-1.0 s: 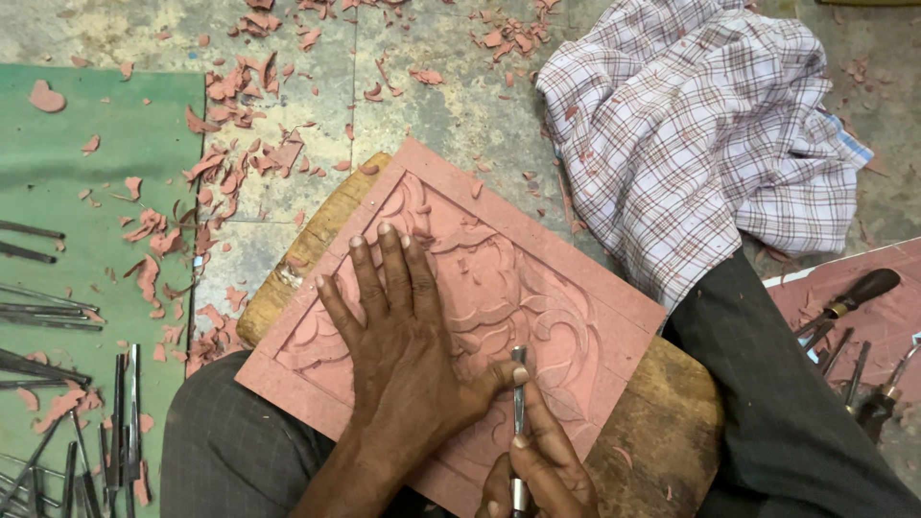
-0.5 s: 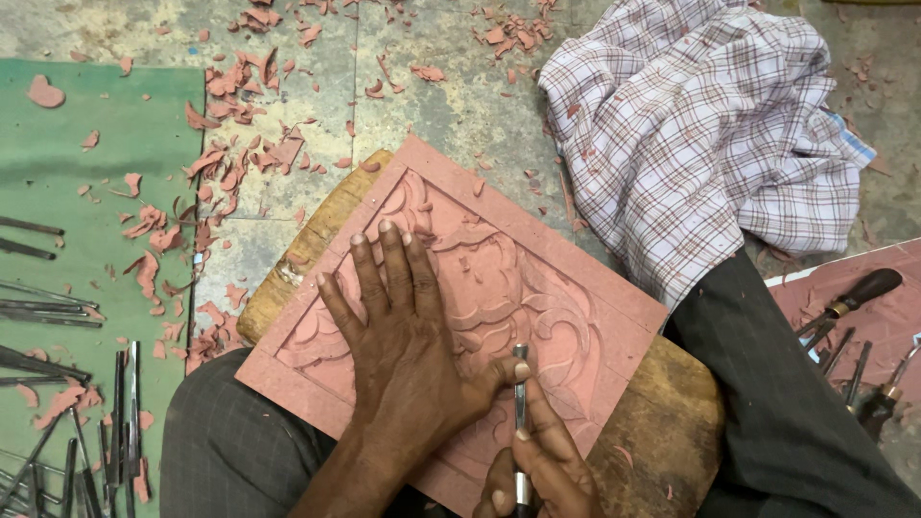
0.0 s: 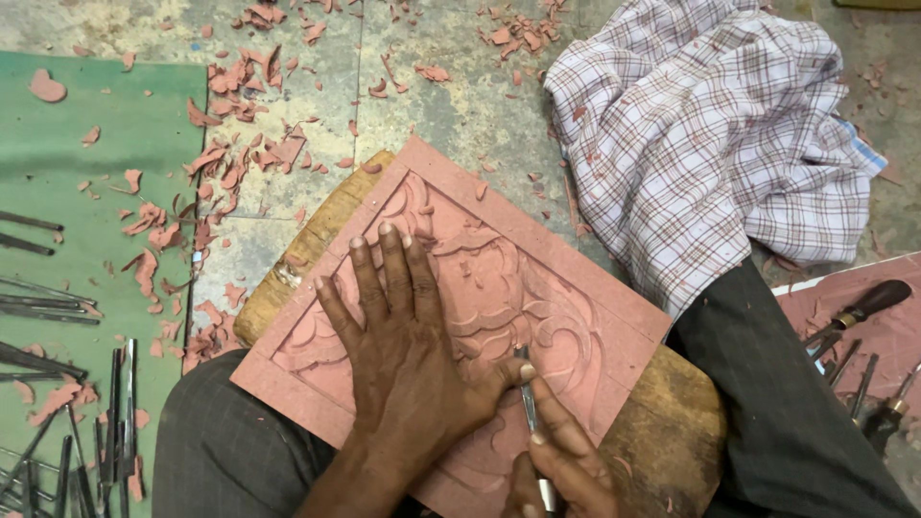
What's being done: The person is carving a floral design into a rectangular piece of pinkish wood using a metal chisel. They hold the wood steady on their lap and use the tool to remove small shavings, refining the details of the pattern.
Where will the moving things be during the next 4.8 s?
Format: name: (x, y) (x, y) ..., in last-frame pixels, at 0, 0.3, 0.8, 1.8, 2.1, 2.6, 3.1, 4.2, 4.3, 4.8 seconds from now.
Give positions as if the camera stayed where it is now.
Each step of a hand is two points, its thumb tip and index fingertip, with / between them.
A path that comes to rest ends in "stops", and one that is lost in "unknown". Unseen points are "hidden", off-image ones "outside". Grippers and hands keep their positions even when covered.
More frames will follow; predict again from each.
metal chisel with dark handle: (535, 436) (554, 412) (522, 441) (552, 439) (575, 402) (540, 439) (544, 441) (617, 407) (598, 420) (550, 438)
left hand: (528, 357)/(407, 239) (529, 345)/(404, 238) (528, 369)/(408, 243) (525, 366)/(396, 245) (520, 346)/(400, 243) (527, 371)/(398, 245) (522, 365)/(395, 246) (502, 325)/(395, 250) (492, 323)/(397, 251) (524, 374)/(393, 254)
right hand: (540, 446)/(531, 379) (564, 433)/(536, 368) (525, 455)/(532, 386) (562, 458)/(544, 391) (595, 430)/(565, 365) (546, 449)/(532, 385) (539, 446)/(536, 388) (640, 430)/(605, 356) (611, 440)/(581, 368) (552, 452)/(547, 379)

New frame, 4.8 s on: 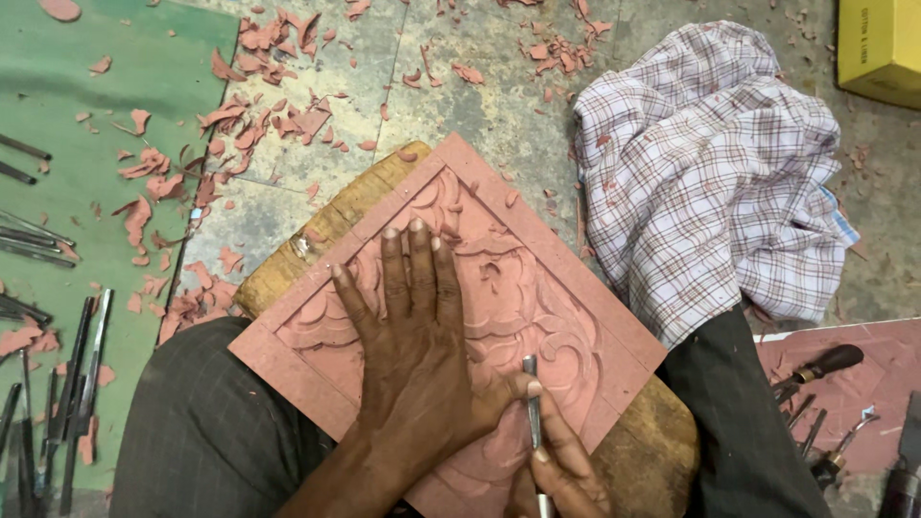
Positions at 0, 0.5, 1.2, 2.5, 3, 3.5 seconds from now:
left hand: (540, 377)/(433, 242) (534, 371)/(430, 241) (534, 376)/(433, 241) outside outside/(468, 432) outside/(503, 473)

